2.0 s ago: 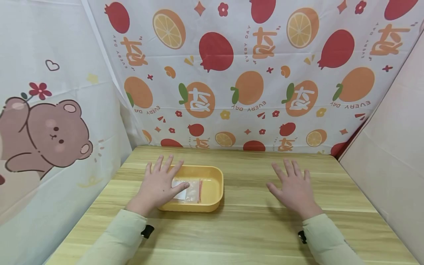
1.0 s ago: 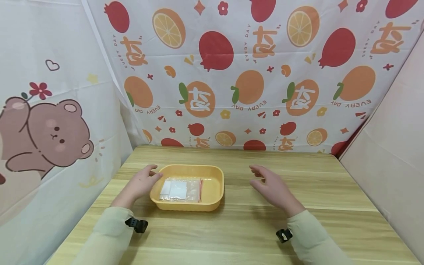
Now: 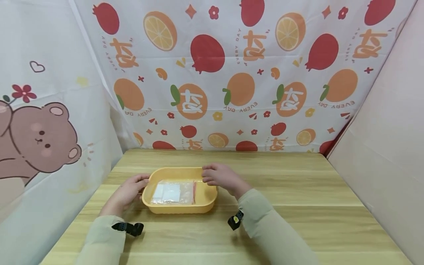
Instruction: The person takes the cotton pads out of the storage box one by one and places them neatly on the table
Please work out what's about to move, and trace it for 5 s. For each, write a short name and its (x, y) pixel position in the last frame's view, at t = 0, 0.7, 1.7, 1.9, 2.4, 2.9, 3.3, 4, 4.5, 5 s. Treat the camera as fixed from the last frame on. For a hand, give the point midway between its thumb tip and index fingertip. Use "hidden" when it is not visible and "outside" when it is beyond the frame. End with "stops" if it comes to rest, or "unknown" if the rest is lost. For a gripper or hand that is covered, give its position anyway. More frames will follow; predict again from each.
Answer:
clear zip bag with white cotton pad: (178, 193) (178, 193) (177, 192) (177, 191) (179, 191) (181, 183) (192, 180) (218, 182) (233, 182) (241, 192)
right hand: (190, 171) (182, 190) (179, 190) (178, 190) (176, 184) (176, 175) (185, 169) (208, 169) (223, 167) (227, 179)

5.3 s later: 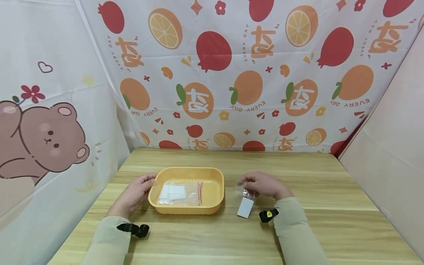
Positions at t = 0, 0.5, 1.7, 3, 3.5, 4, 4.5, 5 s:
right hand: (230, 187) (225, 191) (224, 183) (219, 169) (205, 171) (192, 171) (190, 174) (187, 175)

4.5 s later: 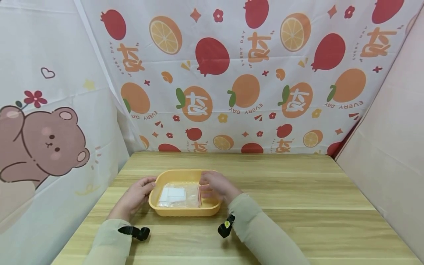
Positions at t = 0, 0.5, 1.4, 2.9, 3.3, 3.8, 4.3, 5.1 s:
clear zip bag with white cotton pad: (183, 195) (183, 195) (179, 194) (176, 195) (174, 195) (175, 192) (176, 187) (192, 178)
right hand: (190, 176) (187, 178) (183, 179) (170, 192) (170, 198) (169, 193) (171, 185) (185, 176)

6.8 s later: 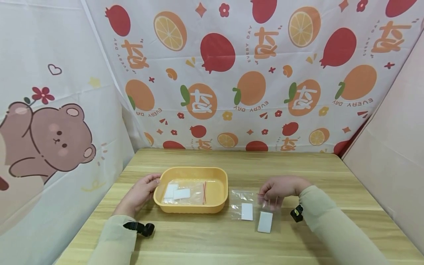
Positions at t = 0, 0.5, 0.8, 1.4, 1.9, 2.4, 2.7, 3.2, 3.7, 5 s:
clear zip bag with white cotton pad: (268, 213) (268, 209) (268, 206) stops
right hand: (254, 202) (252, 196) (252, 194) (251, 193) (250, 190) (244, 183) (234, 180) (215, 174) (196, 177) (188, 181)

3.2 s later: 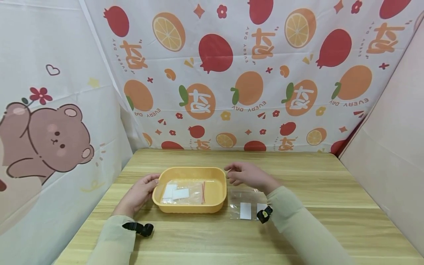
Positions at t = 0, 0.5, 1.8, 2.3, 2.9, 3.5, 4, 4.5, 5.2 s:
clear zip bag with white cotton pad: (187, 194) (187, 194) (187, 194) (185, 193) (184, 193) (180, 193) (178, 194) (179, 190) (193, 180)
right hand: (214, 173) (195, 177) (187, 181) (188, 181) (186, 182) (179, 190) (176, 199) (175, 192) (185, 170)

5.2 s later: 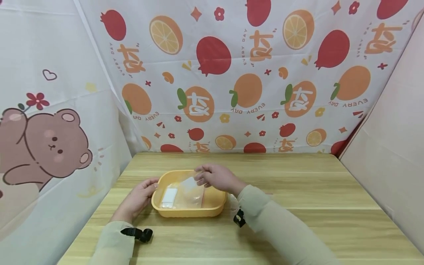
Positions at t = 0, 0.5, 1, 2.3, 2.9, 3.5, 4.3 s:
clear zip bag with white cotton pad: (193, 183) (221, 184) (259, 203) (293, 209) stops
right hand: (184, 174) (213, 174) (246, 193) (272, 199) (267, 194) (262, 188) (238, 176)

